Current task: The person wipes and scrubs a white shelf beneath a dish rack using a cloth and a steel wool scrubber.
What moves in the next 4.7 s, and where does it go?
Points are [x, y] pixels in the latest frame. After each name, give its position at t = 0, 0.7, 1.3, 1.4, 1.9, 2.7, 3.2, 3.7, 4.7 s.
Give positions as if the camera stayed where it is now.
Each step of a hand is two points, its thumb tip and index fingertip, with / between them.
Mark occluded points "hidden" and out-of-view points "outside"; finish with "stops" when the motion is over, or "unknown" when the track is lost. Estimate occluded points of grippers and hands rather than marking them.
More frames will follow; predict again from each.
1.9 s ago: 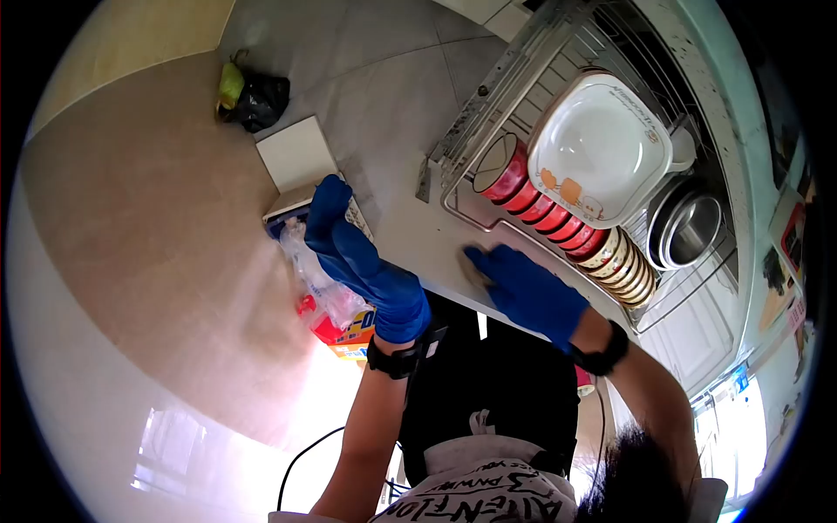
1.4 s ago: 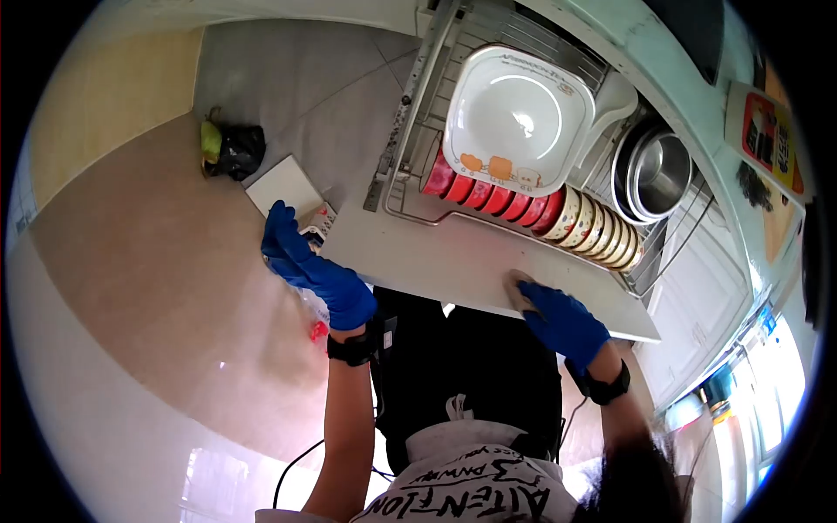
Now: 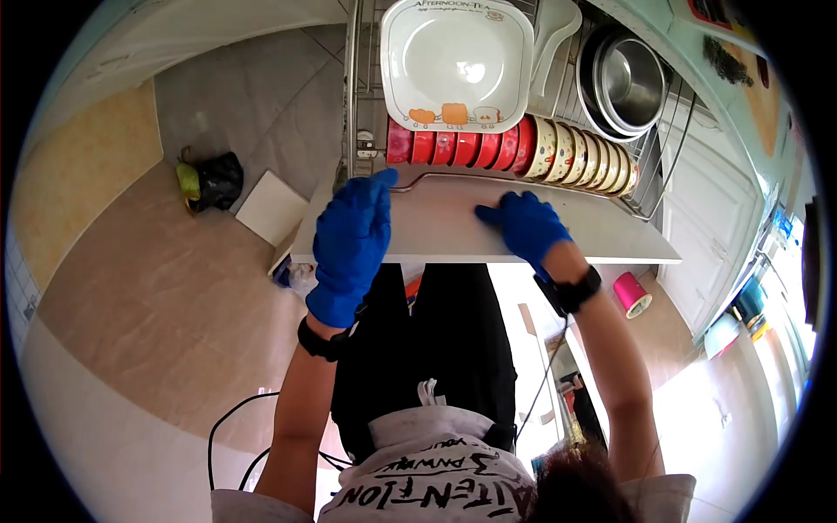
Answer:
beige cleaning cloth: hidden hidden [457, 227] [450, 220] [423, 190] [460, 235] [477, 232] [413, 282] [340, 292]
left hand: [382, 192]/[392, 172] [380, 188]/[387, 172] [376, 188]/[382, 171] [376, 189]/[382, 174] [368, 193]/[375, 177] [323, 209]/[328, 183] [233, 236]/[233, 211] [341, 256]/[314, 221] [209, 251]/[206, 240]
right hand: [501, 219]/[483, 209] [496, 228]/[467, 216] [473, 229]/[435, 208] [480, 220]/[453, 197] [425, 192]/[416, 183] [497, 249]/[467, 228] [501, 233]/[474, 207] [444, 292]/[405, 243] [386, 290]/[341, 221]

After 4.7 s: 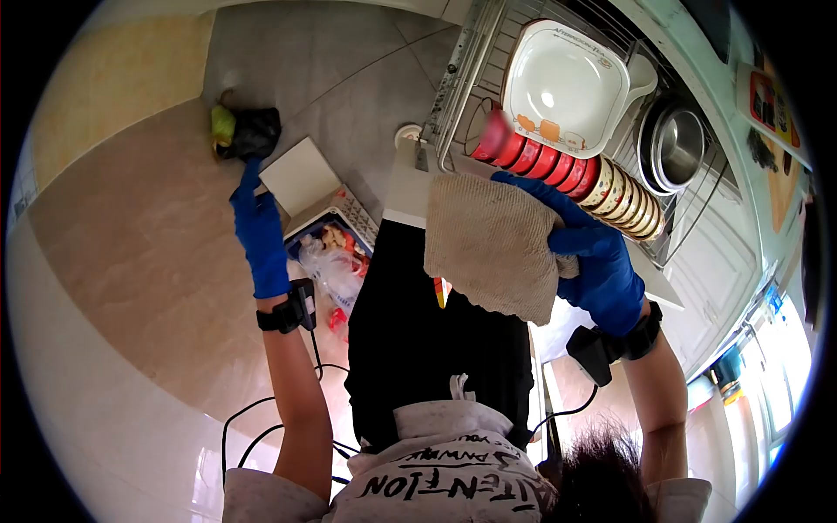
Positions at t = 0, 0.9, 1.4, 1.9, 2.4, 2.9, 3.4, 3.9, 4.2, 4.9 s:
beige cleaning cloth: [492, 245] [462, 253] [495, 227] [545, 197] [429, 195] [418, 225] [406, 219] [377, 220] [362, 229] [394, 160]
left hand: [266, 184]/[265, 172] [339, 199]/[346, 193] [300, 146]/[288, 140] [318, 166]/[318, 160] [333, 160]/[347, 132] [335, 157]/[345, 133] [380, 206]/[390, 197] [355, 211]/[367, 214] [336, 218]/[347, 221] [324, 235]/[337, 232]
right hand: [559, 246]/[501, 179] [523, 244]/[484, 189] [561, 224]/[521, 170] [572, 202]/[545, 158] [440, 207]/[432, 180] [432, 244]/[414, 195] [413, 228]/[399, 193] [386, 223]/[367, 189] [383, 232]/[361, 213] [383, 162]/[395, 159]

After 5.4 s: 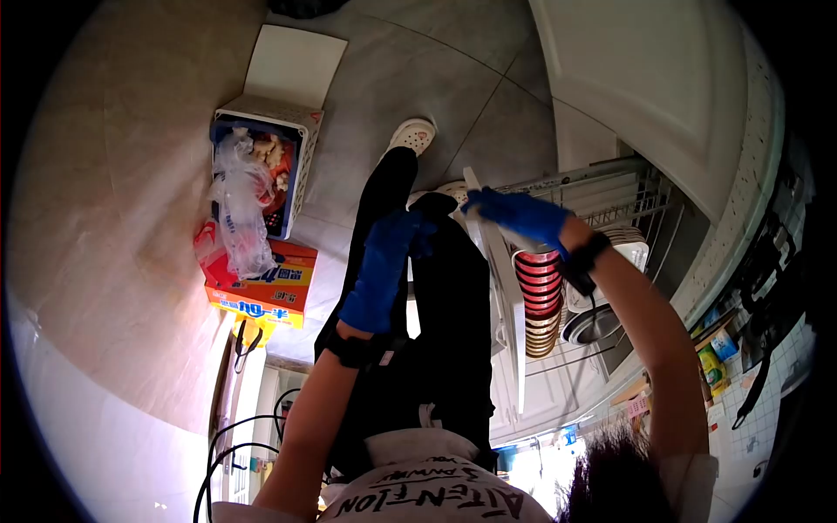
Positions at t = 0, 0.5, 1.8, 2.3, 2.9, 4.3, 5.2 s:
beige cleaning cloth: [472, 209] [472, 203] hidden [557, 356] [532, 311] [529, 309] [524, 298]
left hand: [414, 215]/[428, 223] [432, 200]/[444, 213] [433, 199]/[465, 210] [496, 236]/[512, 238] [501, 240]/[497, 237] [500, 232]/[499, 219] [513, 237]/[523, 240]
right hand: [480, 207]/[473, 204] [472, 200]/[467, 203] [477, 216]/[481, 215] [567, 349]/[549, 323] [532, 316]/[532, 284] [530, 317]/[536, 297] [524, 315]/[533, 291]

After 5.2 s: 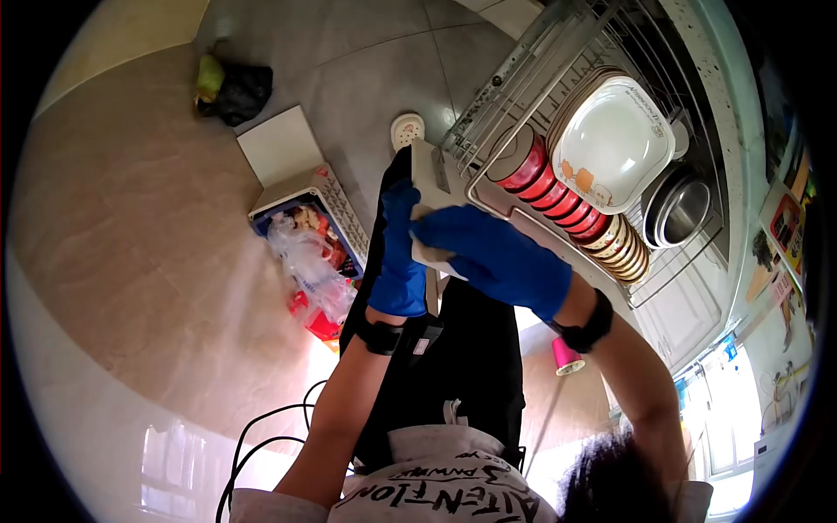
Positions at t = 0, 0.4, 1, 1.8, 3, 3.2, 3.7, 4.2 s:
beige cleaning cloth: [432, 248] [431, 236] [454, 243] [444, 222] [464, 216] [466, 216] [495, 223] [453, 202]
left hand: [403, 193]/[434, 182] [416, 203]/[431, 195] [414, 198]/[422, 179] [420, 197]/[421, 184] [417, 195]/[423, 179] [417, 192]/[428, 172] [421, 193]/[424, 167] [413, 194]/[417, 172]
right hand: [454, 264]/[433, 237] [454, 250]/[430, 225] [447, 261]/[441, 222] [429, 230]/[426, 215] [514, 250]/[509, 237] [470, 222]/[463, 210] [479, 224]/[473, 214] [442, 193]/[441, 188]

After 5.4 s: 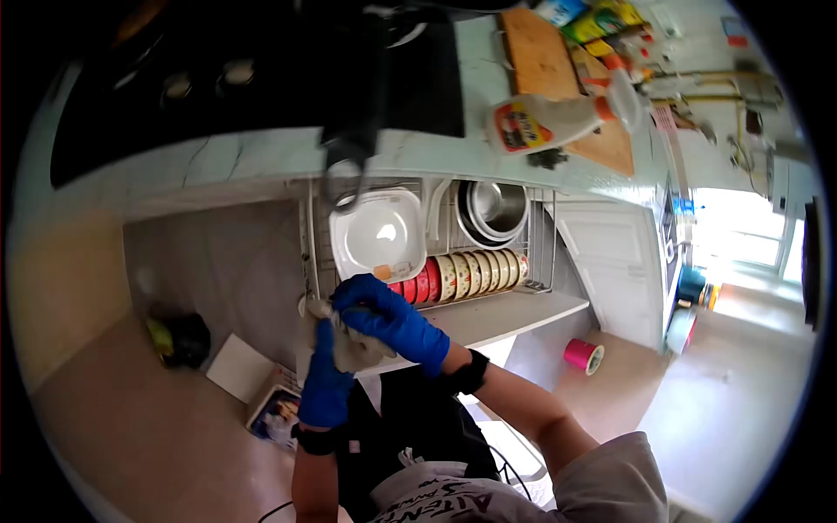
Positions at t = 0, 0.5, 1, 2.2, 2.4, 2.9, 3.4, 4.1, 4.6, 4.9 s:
beige cleaning cloth: [351, 340] [303, 325] [303, 321] [305, 337] [305, 338] [298, 343] [293, 344] [292, 344] [285, 354] [268, 365]
steel wool scrubber: [547, 158] [538, 157] [451, 298] [401, 350] [383, 353] [404, 349] [370, 360] [345, 350] [407, 330] [333, 348]
left hand: [321, 322]/[341, 302] [303, 309]/[310, 302] [318, 319]/[315, 319] [315, 329]/[299, 314] [307, 328]/[294, 315] [309, 328]/[289, 317] [291, 336]/[283, 320] [307, 329]/[285, 321] [293, 336]/[278, 330] [262, 364]/[250, 356]
right hand: [353, 314]/[342, 292] [554, 173]/[547, 154] [471, 308]/[463, 293] [409, 346]/[403, 341] [393, 350]/[388, 344] [405, 358]/[397, 355] [390, 360]/[386, 358] [361, 347]/[362, 345] [396, 334]/[398, 334] [334, 349]/[329, 352]

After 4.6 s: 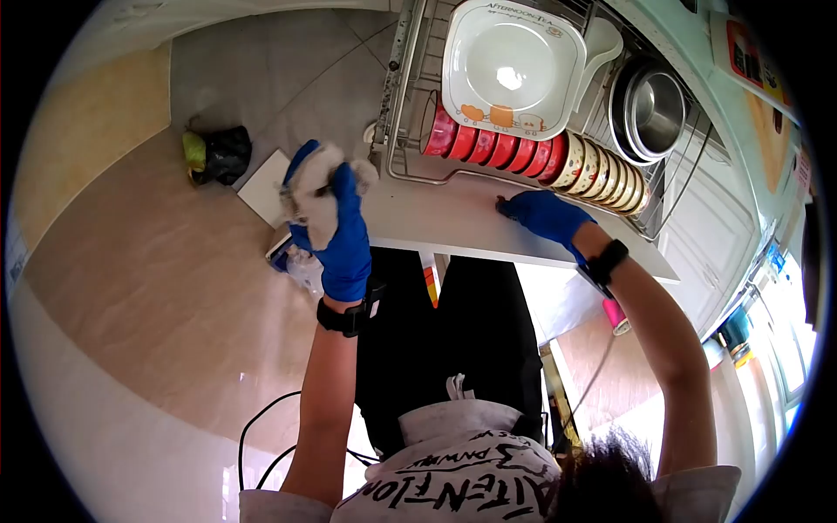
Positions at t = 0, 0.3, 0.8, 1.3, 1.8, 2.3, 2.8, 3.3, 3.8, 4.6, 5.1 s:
beige cleaning cloth: [320, 190] [290, 202] [280, 199] [287, 194] [290, 197] [289, 188] [292, 192] [290, 189] [292, 188] [293, 184] [295, 180]
steel wool scrubber: [505, 207] [398, 197] [380, 201] [492, 197] [396, 188] [428, 189] [415, 192] [453, 187] [450, 183] [457, 176] [475, 181]
left hand: [342, 164]/[321, 149] [279, 199]/[267, 183] [295, 215]/[258, 199] [276, 200]/[264, 183] [293, 198]/[269, 188] [293, 193]/[267, 182] [312, 196]/[284, 180] [300, 200]/[266, 188] [295, 192]/[266, 175] [295, 191]/[263, 175] [296, 189]/[274, 174]
right hand: [490, 206]/[488, 206] [399, 199]/[390, 200] [394, 204]/[380, 202] [480, 197]/[484, 198] [413, 194]/[412, 187] [418, 183]/[420, 181] [422, 188]/[422, 189] [460, 190]/[453, 185] [450, 188]/[443, 189] [459, 176]/[454, 178] [470, 184]/[478, 182]

